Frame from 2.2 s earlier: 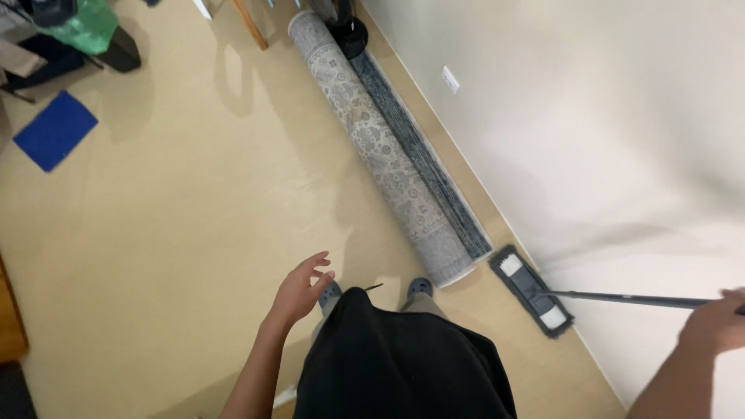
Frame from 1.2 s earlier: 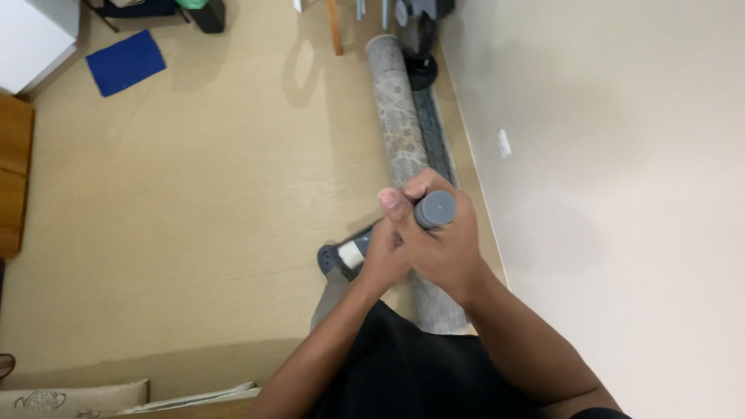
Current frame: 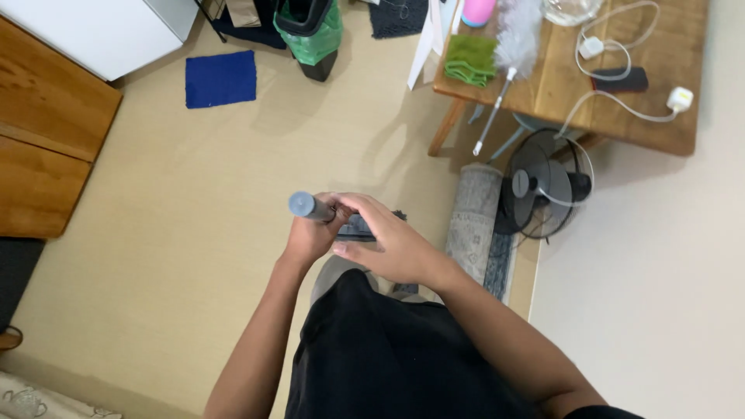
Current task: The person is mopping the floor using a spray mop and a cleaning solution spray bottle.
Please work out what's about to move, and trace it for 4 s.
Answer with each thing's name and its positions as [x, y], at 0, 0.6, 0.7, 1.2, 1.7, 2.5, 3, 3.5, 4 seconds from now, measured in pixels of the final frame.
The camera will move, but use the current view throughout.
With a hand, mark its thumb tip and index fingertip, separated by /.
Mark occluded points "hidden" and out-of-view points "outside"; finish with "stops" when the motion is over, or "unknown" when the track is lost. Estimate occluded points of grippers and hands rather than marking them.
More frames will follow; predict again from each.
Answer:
gray flat mop: [355, 228] [390, 77] [388, 58] [331, 46] [292, 85] [303, 102] [327, 127] [330, 117] [335, 119]
pink spray bottle: [478, 9] [478, 9] [478, 9] [496, 29] [397, 85] [366, 160] [404, 196] [402, 184] [395, 177]
left hand: [353, 209]/[351, 206] [379, 56]/[371, 76] [377, 53]/[370, 69] [338, 99]/[332, 102] [294, 112]/[293, 113] [339, 129]/[341, 117] [371, 160]/[374, 155] [371, 138]/[373, 135] [371, 146]/[370, 140]
right hand: [340, 252]/[340, 199] [485, 38]/[531, 26] [498, 25]/[551, 16] [511, 14]/outside [397, 68]/[392, 54] [362, 155]/[351, 144] [391, 185]/[376, 180] [390, 171]/[369, 161] [381, 165]/[368, 158]

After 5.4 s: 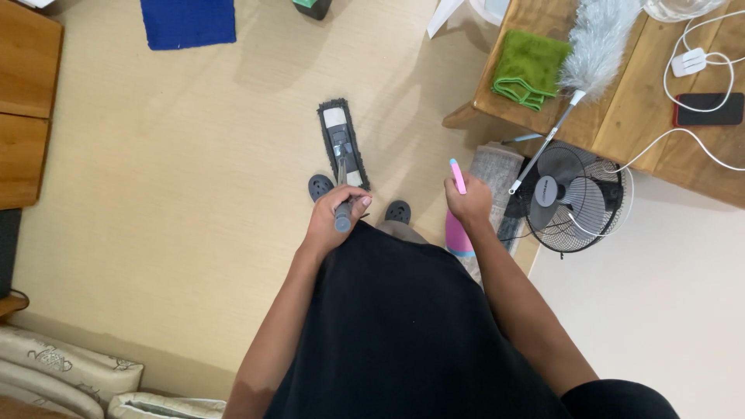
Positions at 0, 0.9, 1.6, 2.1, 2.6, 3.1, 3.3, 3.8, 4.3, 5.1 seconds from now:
gray flat mop: [343, 149] [341, 150] [340, 155] [339, 153] [341, 154] [345, 154] [345, 153] [333, 154] [333, 157] [384, 190]
pink spray bottle: [459, 225] [452, 226] [453, 225] [452, 230] [458, 235] [459, 229] [457, 189] [553, 11] [547, 8] hidden
left hand: [371, 200]/[369, 197] [370, 200]/[368, 198] [374, 208]/[373, 206] [376, 207]/[373, 204] [376, 208]/[373, 205] [377, 206]/[376, 202] [373, 204]/[372, 200] [359, 222]/[360, 217] [363, 223]/[363, 218] [413, 343]/[417, 340]
right hand: [449, 180]/[453, 184] [434, 186]/[438, 186] [440, 185]/[442, 184] [437, 189]/[439, 187] [448, 194]/[451, 194] [450, 190]/[454, 190] [465, 160]/[472, 149] outside outside [413, 368]/[421, 347]

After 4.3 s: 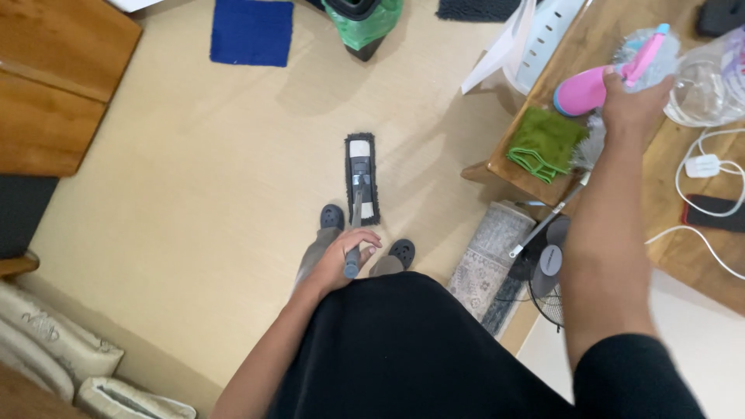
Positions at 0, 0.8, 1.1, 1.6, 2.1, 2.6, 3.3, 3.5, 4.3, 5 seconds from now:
gray flat mop: [362, 183] [401, 222] [436, 219] [456, 181] [488, 124] [499, 88] [447, 188] [483, 147] [433, 179] [481, 48]
left hand: [376, 249]/[377, 245] [397, 376]/[401, 373] [363, 367]/[372, 364] [381, 338]/[404, 335] [388, 277]/[426, 275] [385, 235]/[424, 229] [330, 331]/[369, 334] [369, 276]/[402, 271] [335, 328]/[371, 331] [387, 189]/[420, 176]
right hand: [612, 79]/[646, 76] [391, 400]/[403, 381] [370, 374]/[383, 372] [388, 345]/[396, 337] [414, 287]/[417, 282] [409, 237]/[409, 231] [353, 349]/[353, 339] [387, 288]/[385, 281] [350, 349]/[361, 340] [402, 192]/[403, 193]

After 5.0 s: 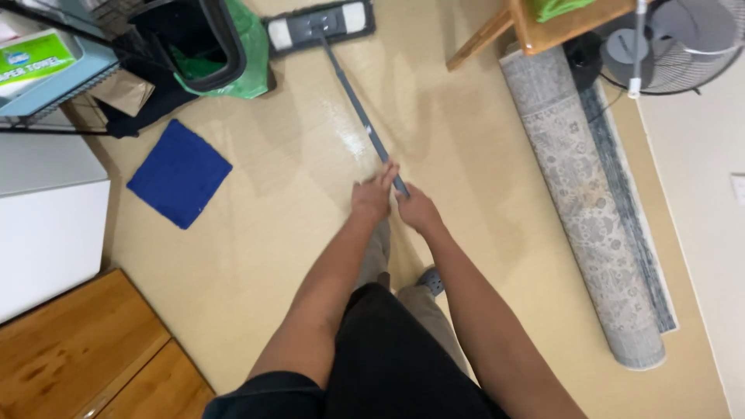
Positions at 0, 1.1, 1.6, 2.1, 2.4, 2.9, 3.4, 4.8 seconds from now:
gray flat mop: [320, 30] [448, 139] [482, 110] [454, 189] [469, 110] [416, 165] [336, 83] [326, 159]
left hand: [386, 201]/[396, 164] [435, 339]/[474, 326] [433, 283]/[465, 258] [474, 362]/[508, 348] [472, 263]/[497, 244] [465, 342]/[482, 314] [409, 232]/[412, 199] [417, 307]/[426, 271]
right hand: [399, 194]/[401, 191] [465, 354]/[462, 347] [456, 298]/[457, 292] [513, 388]/[512, 380] [502, 282]/[498, 284] [491, 359]/[494, 346] [419, 234]/[421, 234] [446, 315]/[444, 305]

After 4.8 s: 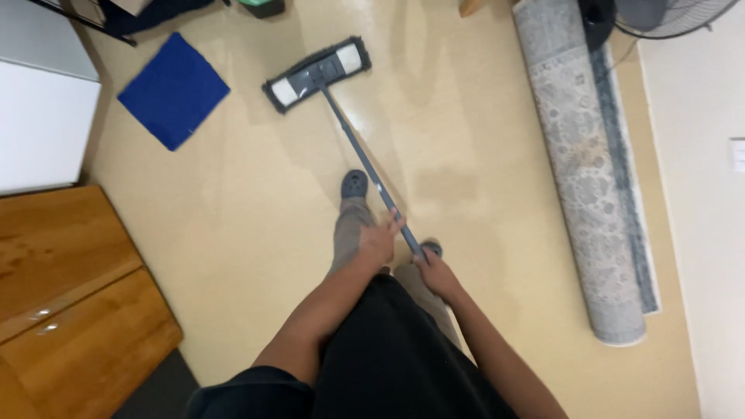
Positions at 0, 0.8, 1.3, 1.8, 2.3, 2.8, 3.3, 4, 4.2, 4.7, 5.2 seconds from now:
gray flat mop: [318, 78] [296, 51] [349, 51] [340, 27] [317, 27] [316, 61] [325, 160] [343, 236] [343, 240] [312, 268] [295, 296]
pink spray bottle: hidden hidden hidden outside outside [478, 125] [481, 226] [527, 327] [532, 350] [458, 374] [436, 398]
left hand: [388, 252]/[403, 217] [372, 222]/[374, 179] [331, 135]/[339, 123] [314, 177]/[314, 169] [303, 196]/[301, 196] [292, 237]/[284, 219] [262, 359]/[264, 342] [339, 415]/[340, 406] [347, 413]/[347, 404] [322, 408]/[314, 391] [302, 405]/[299, 381]
right hand: [416, 259]/[415, 252] [382, 234]/[383, 225] [460, 137]/[460, 128] outside outside [457, 75]/[456, 68] [452, 180]/[453, 174] [502, 280]/[494, 269] [503, 300]/[496, 289] [440, 320]/[439, 315] [428, 336]/[427, 328]

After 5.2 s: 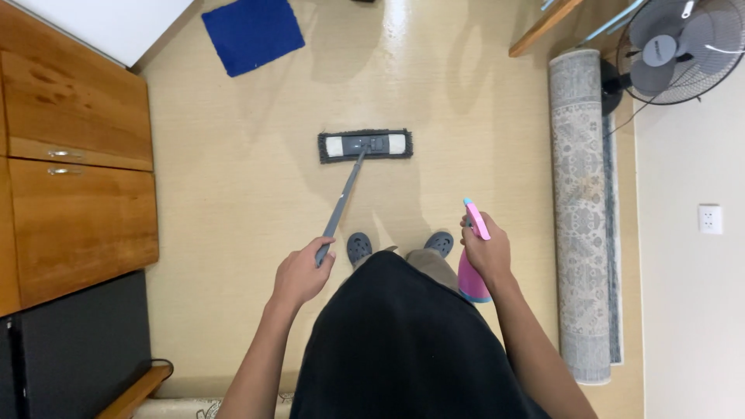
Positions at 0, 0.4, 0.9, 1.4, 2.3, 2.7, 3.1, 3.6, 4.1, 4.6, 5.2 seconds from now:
gray flat mop: [364, 148] [381, 152] [418, 167] [478, 121] outside outside outside [510, 20] [470, 102] [386, 29] [344, 42]
pink spray bottle: [473, 269] [495, 278] [570, 268] [627, 219] outside outside outside hidden hidden hidden hidden
left hand: [333, 256]/[331, 242] [366, 252]/[366, 242] [420, 259]/[414, 245] [459, 217]/[444, 197] [513, 112]/[497, 105] [524, 96]/[520, 95] [599, 34]/[578, 44] [537, 170]/[528, 156] [487, 228]/[491, 207] [403, 233]/[410, 212] [331, 196]/[337, 178]
right hand: [468, 229]/[465, 227] [486, 231]/[483, 228] [534, 227]/[528, 224] [579, 197]/[576, 182] outside outside [605, 39]/[581, 57] [517, 150]/[507, 157] [502, 250]/[502, 240] [438, 173]/[439, 166] [371, 197]/[379, 192]

